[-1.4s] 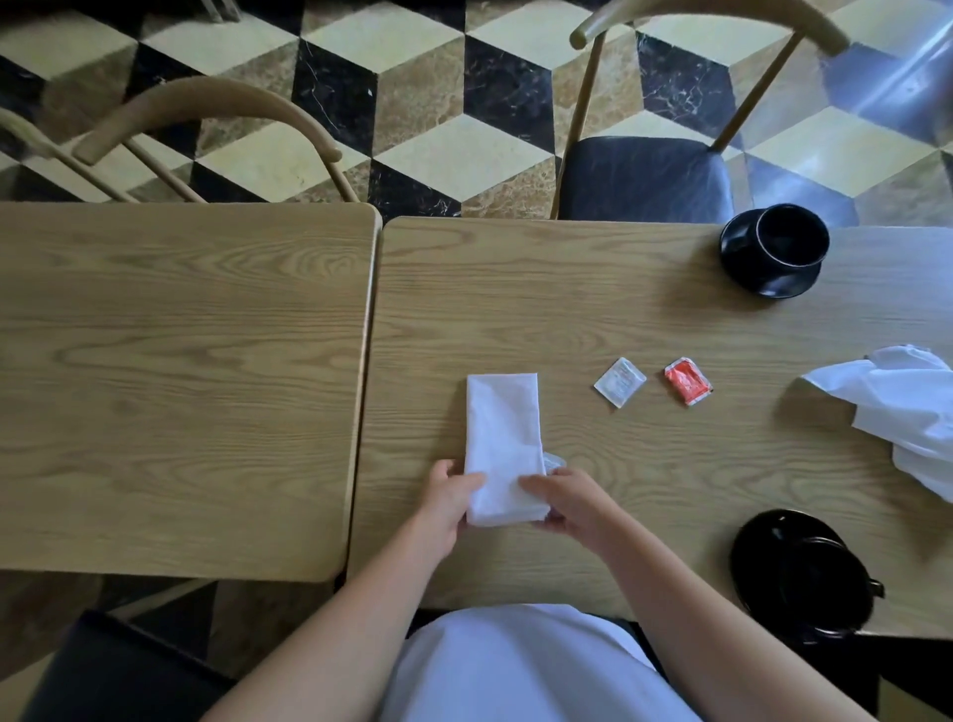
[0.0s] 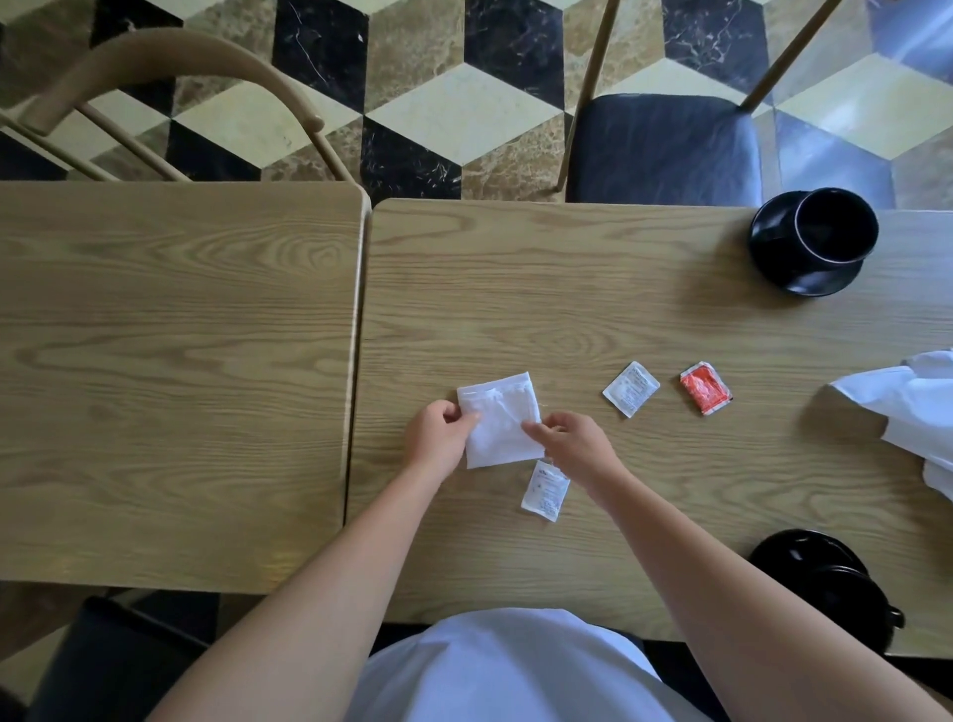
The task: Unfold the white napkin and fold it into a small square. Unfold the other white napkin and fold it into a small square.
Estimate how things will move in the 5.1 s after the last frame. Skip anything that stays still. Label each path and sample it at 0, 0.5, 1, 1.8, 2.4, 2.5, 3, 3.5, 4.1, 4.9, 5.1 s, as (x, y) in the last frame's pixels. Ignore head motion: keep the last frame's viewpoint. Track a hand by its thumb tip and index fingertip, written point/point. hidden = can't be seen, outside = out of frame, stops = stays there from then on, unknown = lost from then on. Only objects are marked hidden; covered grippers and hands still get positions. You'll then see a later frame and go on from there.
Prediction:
white cloth napkin: (500, 421) (498, 414) (496, 394) (494, 412) (531, 420) (559, 450) (665, 598) (650, 559) (656, 563) stops
white cloth napkin: (913, 409) (913, 409) (913, 409) (913, 409) (913, 409) (913, 409) (913, 409) (913, 409) (913, 409) outside outside
left hand: (474, 412)/(465, 424) (463, 397)/(451, 408) (495, 417)/(502, 433) (479, 400)/(475, 436) (509, 425)/(505, 422) (528, 444)/(517, 445) (619, 600)/(614, 603) (611, 571)/(611, 575) (865, 475)/(857, 468) outside outside
right hand: (525, 422)/(539, 445) (526, 408)/(542, 427) (505, 431)/(494, 426) (510, 399)/(512, 422) (545, 445)/(569, 459) (572, 476)/(592, 487) (708, 650)/(698, 659) (700, 580)/(701, 584) (911, 528)/(898, 527) outside outside

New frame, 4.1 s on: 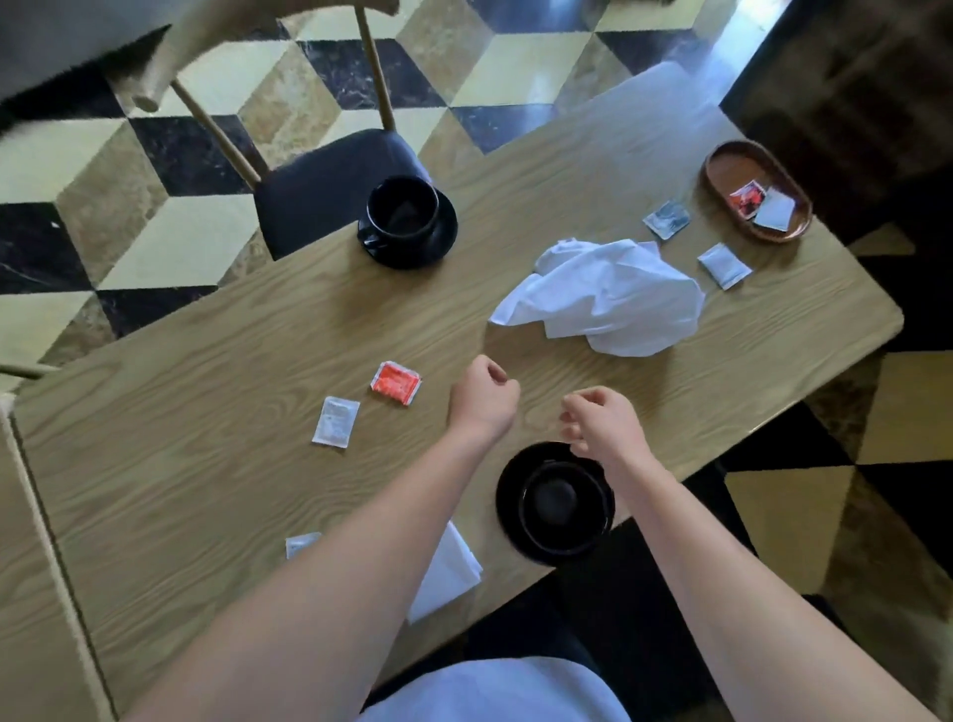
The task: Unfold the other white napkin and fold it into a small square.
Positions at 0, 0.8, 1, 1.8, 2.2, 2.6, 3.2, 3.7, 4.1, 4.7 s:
white cloth napkin: (608, 295) (613, 308) (585, 299) (157, 341) (96, 423) outside (214, 476) (248, 507) (263, 493) (281, 483)
left hand: (510, 383)/(505, 381) (552, 277)/(570, 274) (494, 218)/(520, 219) outside outside outside outside outside outside (33, 521)/(21, 530)
right hand: (567, 402)/(564, 405) (595, 290)/(548, 265) (555, 259)/(520, 251) outside/(12, 262) outside outside (339, 544)/(330, 545) (344, 526)/(340, 531) (277, 388)/(289, 398) (289, 360)/(312, 369)

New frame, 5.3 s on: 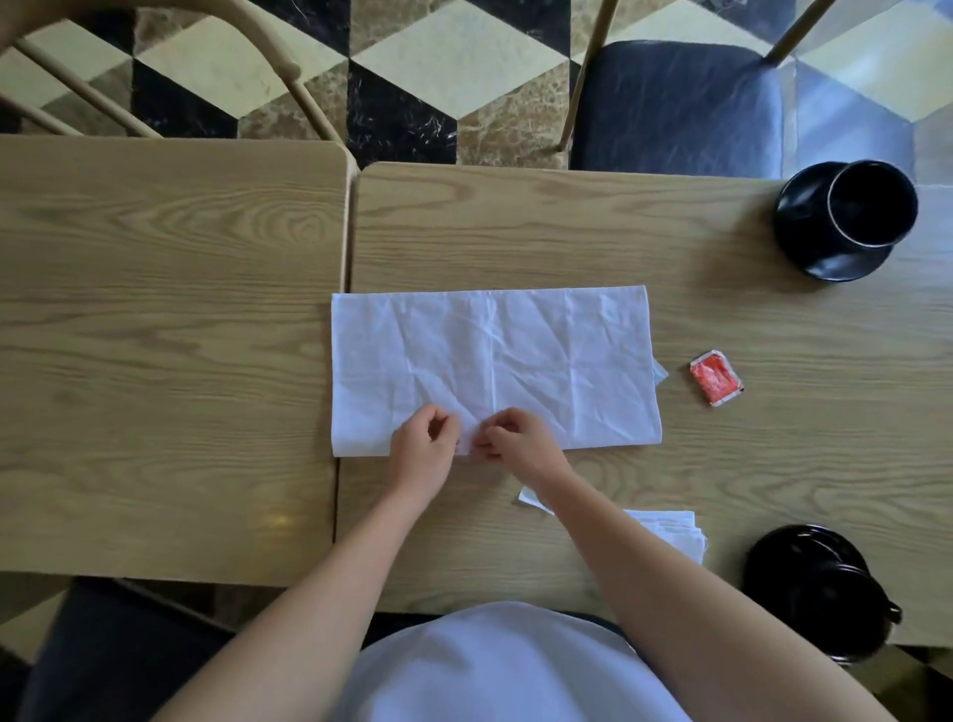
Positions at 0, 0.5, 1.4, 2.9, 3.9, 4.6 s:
white cloth napkin: (494, 369) (492, 375) (491, 373) (600, 153) (512, 434) (519, 360)
left hand: (452, 420)/(453, 439) (339, 423)/(349, 433) (637, 432)/(635, 434) outside/(361, 22) (412, 521)/(421, 513) (448, 285)/(447, 302)
right hand: (492, 438)/(483, 434) (638, 431)/(627, 429) (597, 312)/(593, 305) (929, 23)/outside (615, 526)/(595, 509) (593, 306)/(589, 321)

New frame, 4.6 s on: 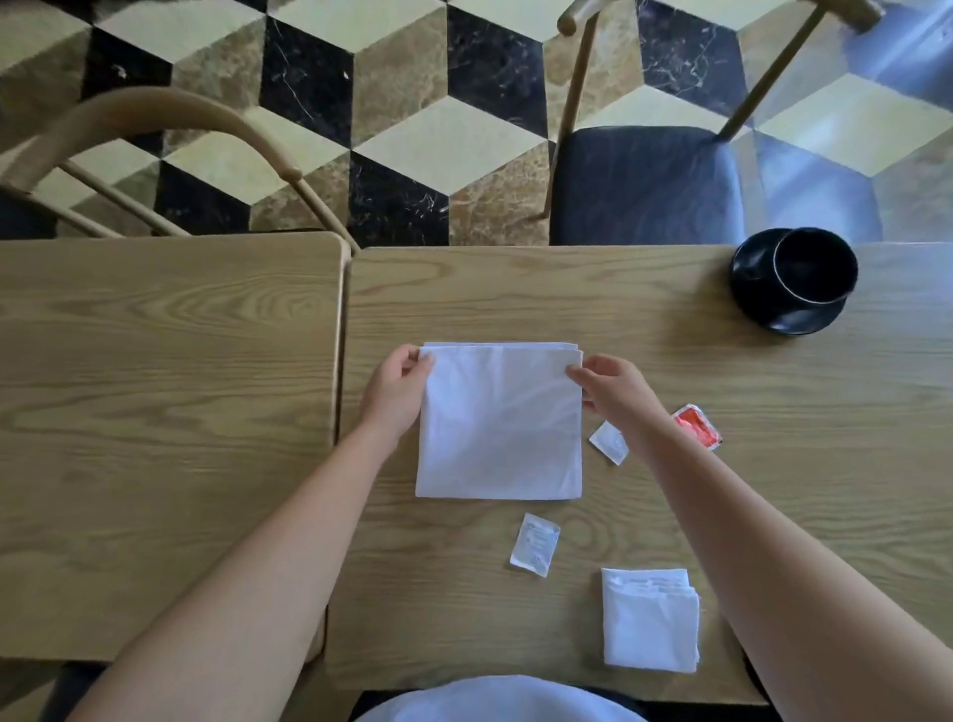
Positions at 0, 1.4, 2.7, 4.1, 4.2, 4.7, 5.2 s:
white cloth napkin: (500, 421) (498, 417) (496, 511) (491, 484) (491, 480) (484, 473) (484, 464)
left hand: (431, 355)/(430, 370) (433, 426)/(432, 473) (421, 561)/(412, 571) (412, 453)/(409, 473) (411, 450)/(408, 472) (406, 448)/(395, 476) (469, 480)/(456, 505)
right hand: (566, 368)/(564, 381) (559, 476)/(548, 477) (572, 576)/(579, 597) (557, 455)/(561, 469) (556, 450)/(566, 470) (552, 442)/(557, 457) (492, 504)/(492, 482)

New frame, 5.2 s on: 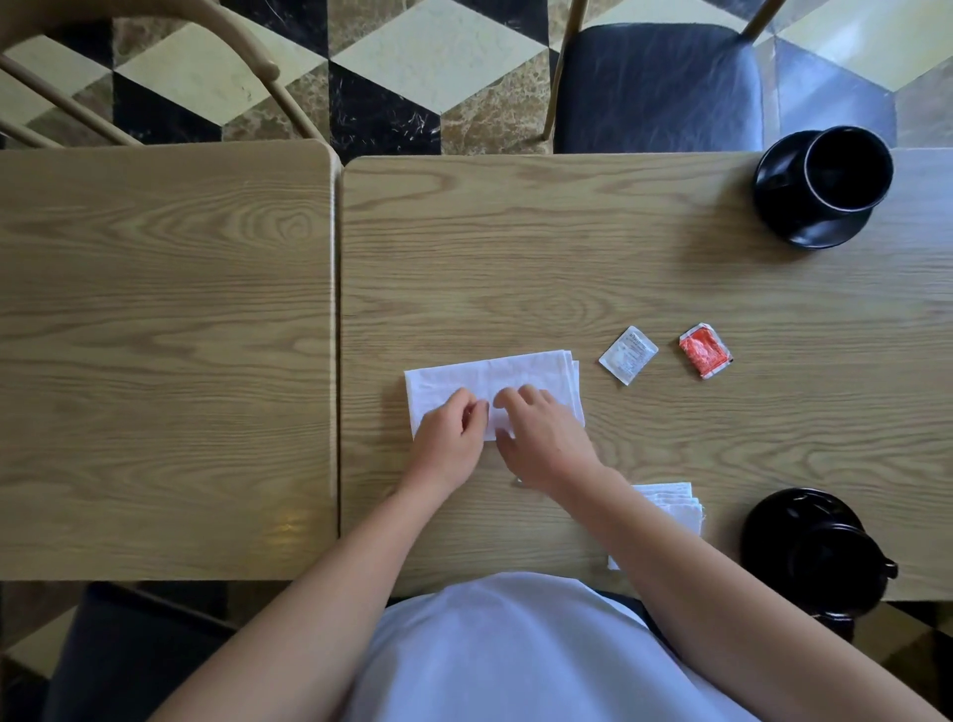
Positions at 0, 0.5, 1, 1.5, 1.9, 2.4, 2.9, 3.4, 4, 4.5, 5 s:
white cloth napkin: (493, 387) (496, 393) (496, 402) (496, 405) (491, 408) (484, 372) (504, 349) (508, 434) (504, 404) (501, 395) (503, 384)
left hand: (478, 403)/(466, 427) (476, 393)/(476, 394) (482, 403)/(444, 398) (472, 428)/(466, 438) (500, 427)/(501, 440) (449, 372)/(475, 367) (473, 387)/(457, 341) (469, 469)/(472, 421) (458, 434)/(490, 449) (471, 387)/(456, 408) (497, 402)/(487, 434)
right hand: (501, 425)/(501, 405) (506, 422)/(498, 421) (525, 433)/(535, 378) (533, 388)/(540, 347) (522, 390)/(528, 377) (500, 398)/(505, 396) (515, 399)/(514, 401) (529, 472)/(548, 451) (554, 430)/(512, 434) (527, 395)/(540, 414) (498, 437)/(495, 442)

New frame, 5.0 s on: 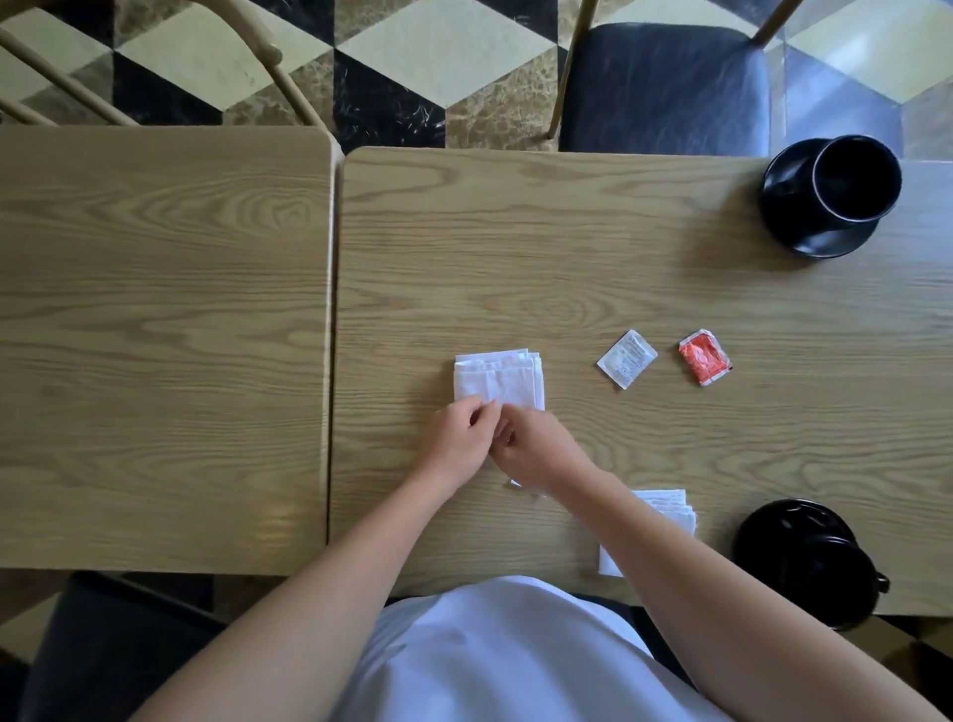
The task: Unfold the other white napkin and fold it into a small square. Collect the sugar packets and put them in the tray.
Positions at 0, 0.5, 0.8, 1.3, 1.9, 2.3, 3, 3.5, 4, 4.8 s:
white cloth napkin: (499, 384) (496, 389) (492, 395) (518, 407) (858, 399) outside outside (951, 220) (943, 226) (943, 226)
left hand: (492, 403)/(481, 434) (487, 359)/(479, 418) (472, 365)/(445, 397) (510, 419)/(506, 416) (795, 398)/(791, 388) outside (917, 250)/(912, 250) (901, 245)/(905, 265) (728, 425)/(739, 432) (540, 473)/(512, 462)
right hand: (492, 438)/(489, 443) (499, 385)/(514, 380) (520, 390)/(531, 386) (548, 425)/(548, 434) (888, 428)/(867, 424) outside outside (947, 246)/outside (792, 407)/(784, 395) (575, 494)/(573, 493)

